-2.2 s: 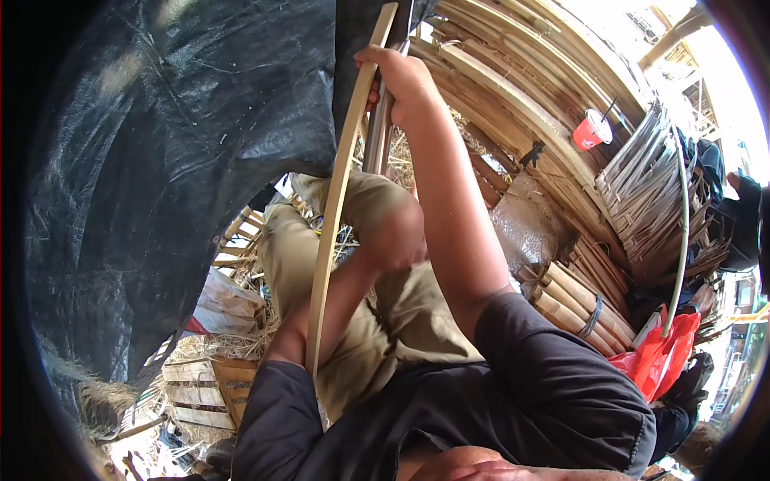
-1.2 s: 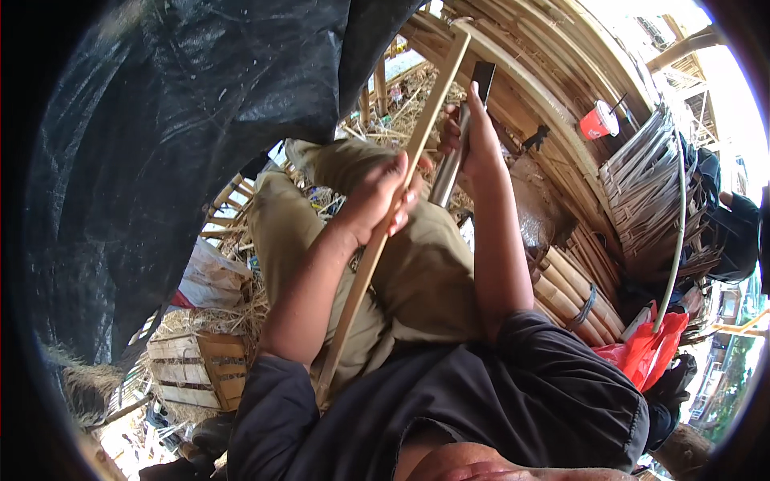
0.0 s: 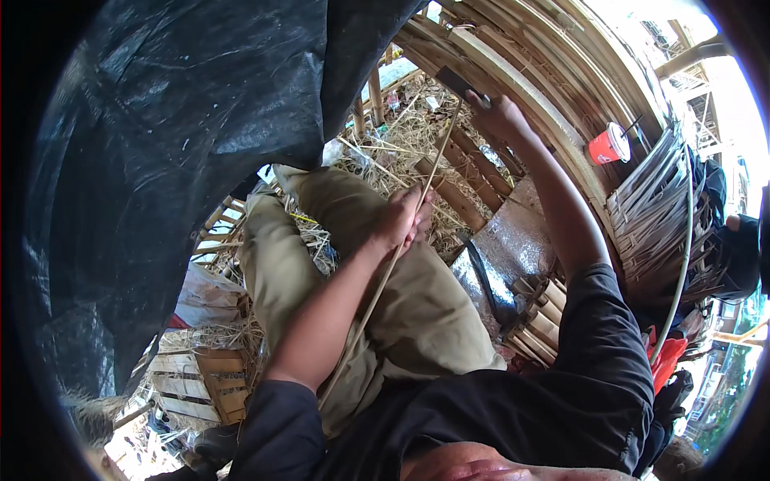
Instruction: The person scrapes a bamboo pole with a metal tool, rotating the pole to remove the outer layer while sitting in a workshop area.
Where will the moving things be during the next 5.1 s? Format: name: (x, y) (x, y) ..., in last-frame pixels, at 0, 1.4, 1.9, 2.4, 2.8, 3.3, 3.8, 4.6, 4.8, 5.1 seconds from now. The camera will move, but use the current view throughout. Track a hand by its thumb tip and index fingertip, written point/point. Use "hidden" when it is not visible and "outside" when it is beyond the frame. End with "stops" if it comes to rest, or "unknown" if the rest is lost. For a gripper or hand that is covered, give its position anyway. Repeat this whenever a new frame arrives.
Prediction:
long flat bamboo strip: (399, 249) (417, 256) (424, 244) (423, 245) (421, 248) (416, 245) (406, 258) (410, 247) (411, 244) (418, 245)
metal knife with tubular handle: (484, 103) (513, 150) (523, 145) (527, 134) (517, 142) (495, 152) (490, 152) (487, 148) (485, 151) (499, 158)
left hand: (420, 183)/(428, 202) (438, 210)/(438, 233) (436, 217)/(434, 239) (436, 213)/(439, 237) (438, 211)/(439, 234) (435, 206)/(437, 228) (426, 202)/(431, 221) (427, 194)/(430, 216) (426, 198)/(429, 218) (435, 204)/(432, 224)
right hand: (467, 95)/(484, 113) (499, 134)/(510, 166) (508, 132)/(519, 165) (511, 125)/(516, 159) (506, 127)/(520, 164) (489, 136)/(503, 170) (479, 138)/(498, 175) (473, 142)/(482, 174) (471, 148)/(480, 175) (482, 152)/(493, 184)

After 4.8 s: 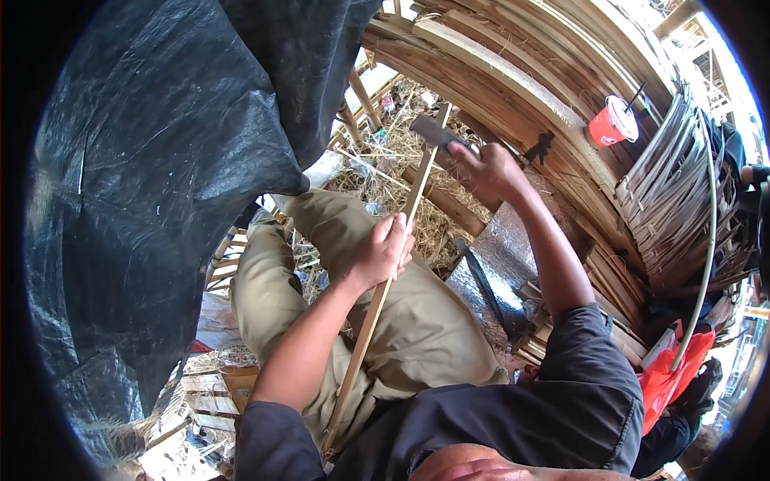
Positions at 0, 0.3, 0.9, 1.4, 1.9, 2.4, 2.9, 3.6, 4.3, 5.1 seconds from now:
metal knife with tubular handle: (467, 150) (486, 154) (477, 157) (482, 152) (480, 153) (472, 160) (447, 179) (451, 174) (467, 166) (470, 166)
left hand: (403, 215)/(410, 235) (416, 218)/(416, 240) (412, 214)/(413, 236) (410, 211)/(417, 234) (417, 210)/(420, 233) (417, 209)/(420, 231) (416, 213)/(419, 232) (406, 205)/(413, 225) (412, 208)/(419, 228) (417, 208)/(422, 227)
right hand: (448, 151)/(466, 177) (465, 151)/(484, 183) (455, 155)/(467, 186) (462, 148)/(470, 179) (460, 148)/(470, 180) (458, 151)/(466, 183) (435, 171)/(452, 199) (441, 166)/(457, 193) (445, 164)/(460, 190) (445, 165)/(452, 193)

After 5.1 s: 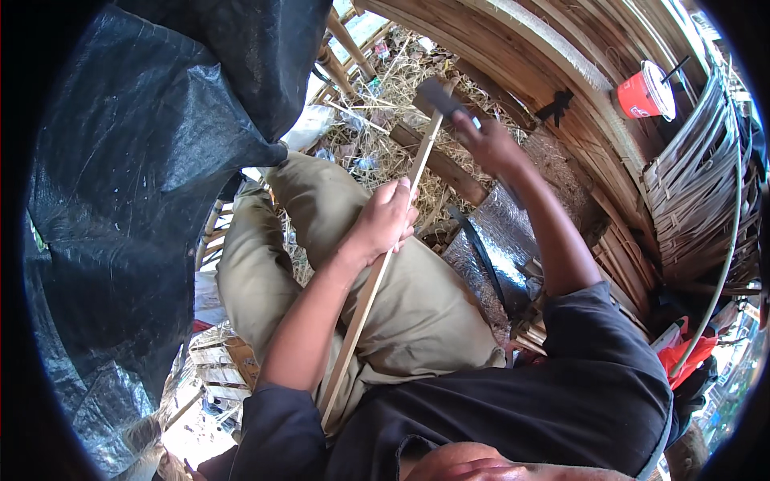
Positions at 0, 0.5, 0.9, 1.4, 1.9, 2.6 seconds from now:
metal knife with tubular handle: (473, 125) (438, 146) (454, 139) (505, 119) (489, 115) (519, 149)
left hand: (407, 179)/(414, 199) (406, 179)/(414, 200) (408, 172)/(416, 194) (404, 167)/(411, 189) (399, 164)/(411, 184) (411, 161)/(422, 181)
right hand: (442, 125)/(451, 155) (424, 142)/(444, 171) (434, 132)/(460, 165) (513, 84)/(497, 132) (468, 113)/(476, 119) (503, 154)/(497, 138)

